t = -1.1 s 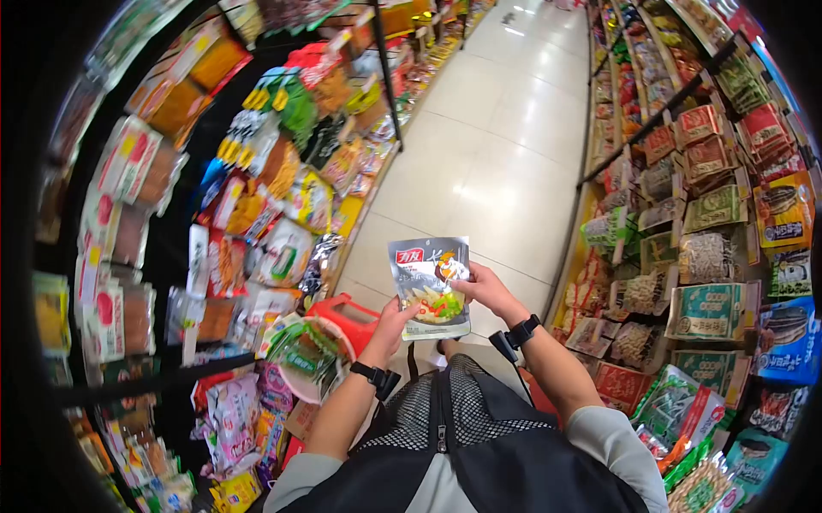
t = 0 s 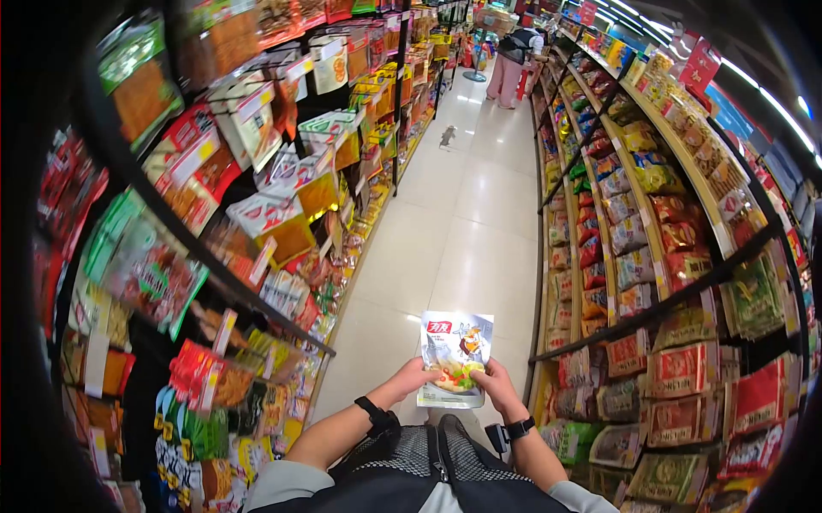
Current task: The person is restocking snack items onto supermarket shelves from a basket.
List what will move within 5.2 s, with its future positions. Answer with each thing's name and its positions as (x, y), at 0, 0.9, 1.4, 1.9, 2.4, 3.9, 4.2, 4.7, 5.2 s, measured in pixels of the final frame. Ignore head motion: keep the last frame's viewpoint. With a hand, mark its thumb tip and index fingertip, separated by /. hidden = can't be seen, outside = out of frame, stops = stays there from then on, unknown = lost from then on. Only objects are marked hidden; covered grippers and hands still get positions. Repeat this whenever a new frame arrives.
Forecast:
silver chicken feet snack pouch: (455, 358) (477, 150) (488, 103) (495, 80) (501, 70) (470, 19) (461, 12) stops
left hand: (441, 375)/(446, 366) (472, 158)/(473, 156) (483, 107)/(484, 107) (494, 82)/(494, 83) (500, 73)/(499, 75) (468, 16)/(465, 14) (460, 9)/(458, 7) stops
right hand: (472, 372)/(470, 360) (490, 152)/(486, 146) (496, 106)/(494, 103) (504, 83)/(501, 81) (507, 70)/(506, 69) (470, 17)/(468, 17) (460, 9)/(458, 9) stops

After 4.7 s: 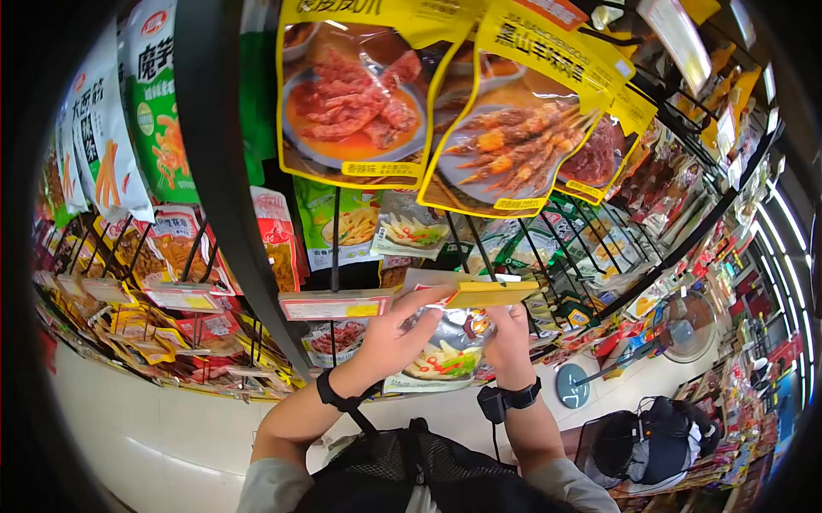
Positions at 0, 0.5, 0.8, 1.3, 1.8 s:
left hand: (438, 315)/(445, 291) (432, 323)/(432, 300) (424, 325)/(422, 304) (435, 323)/(437, 303) (435, 308)/(436, 286)
right hand: (487, 305)/(482, 293) (481, 307)/(471, 295) (473, 311)/(462, 300) (485, 308)/(477, 300) (483, 301)/(475, 285)

